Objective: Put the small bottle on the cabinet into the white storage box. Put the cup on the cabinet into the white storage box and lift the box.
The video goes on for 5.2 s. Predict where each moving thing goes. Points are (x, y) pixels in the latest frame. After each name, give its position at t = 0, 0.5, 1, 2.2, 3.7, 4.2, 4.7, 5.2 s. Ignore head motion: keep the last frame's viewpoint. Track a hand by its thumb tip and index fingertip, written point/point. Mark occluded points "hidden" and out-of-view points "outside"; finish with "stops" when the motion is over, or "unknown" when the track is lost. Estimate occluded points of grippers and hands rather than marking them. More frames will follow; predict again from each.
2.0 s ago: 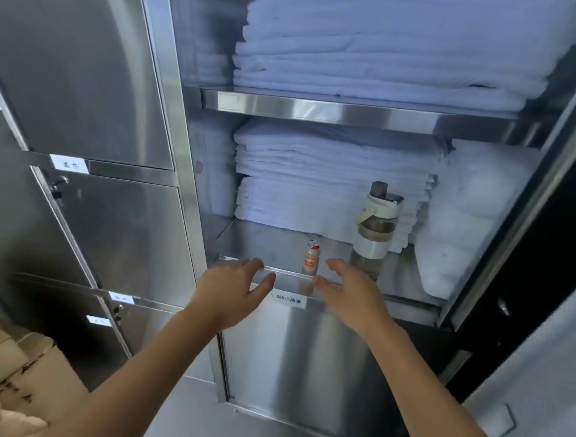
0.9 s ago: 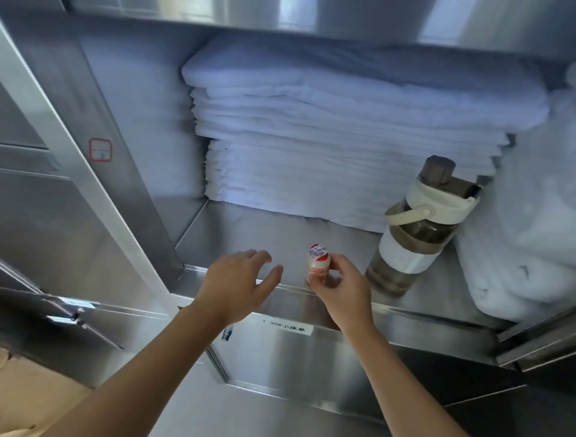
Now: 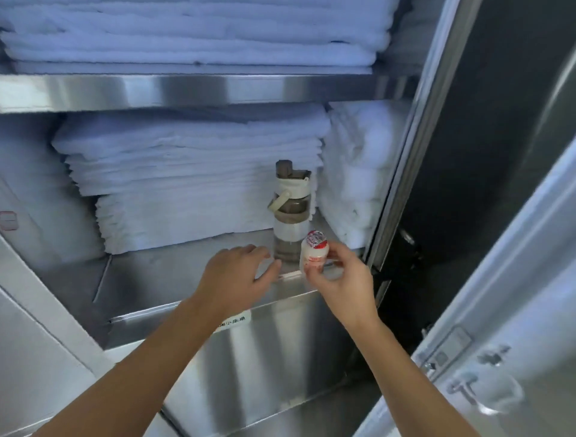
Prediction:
small drink bottle with red foil top: (314, 251) outside hidden hidden outside outside hidden hidden
left hand: (278, 263)/(267, 260) outside/(517, 397) unknown
right hand: (306, 266)/(315, 249) outside unknown

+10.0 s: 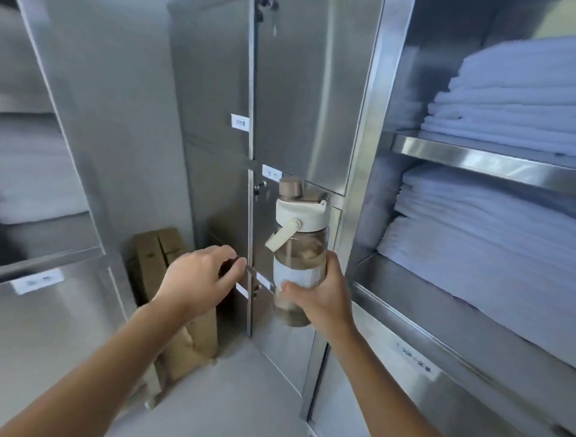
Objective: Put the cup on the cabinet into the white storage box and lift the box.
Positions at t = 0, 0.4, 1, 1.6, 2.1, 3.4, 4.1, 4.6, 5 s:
translucent brown water bottle with cream lid: (301, 255) (87, 265) outside hidden hidden hidden hidden hidden hidden
left hand: (242, 260)/(236, 264) outside outside unknown
right hand: (282, 287)/(308, 259) (70, 311)/(104, 270) outside unknown

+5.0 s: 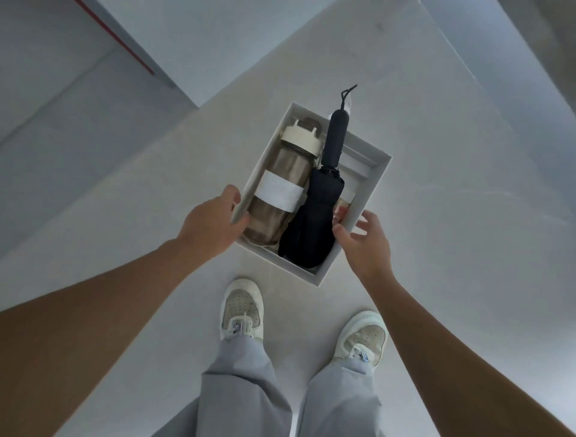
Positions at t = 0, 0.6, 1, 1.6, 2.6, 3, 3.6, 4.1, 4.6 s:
small drink bottle with red foil top: (341, 212) (357, 231) outside hidden hidden hidden hidden hidden outside
translucent brown water bottle with cream lid: (282, 185) (290, 198) outside hidden hidden hidden hidden hidden outside
white storage box: (311, 194) (315, 211) (464, 258) hidden hidden hidden hidden hidden outside
black folded umbrella: (319, 200) (329, 216) (535, 286) hidden hidden hidden hidden hidden outside
left hand: (249, 212)/(238, 199) (230, 220)/(246, 218) unknown
right hand: (337, 224)/(358, 210) (365, 246)/(368, 226) outside unknown

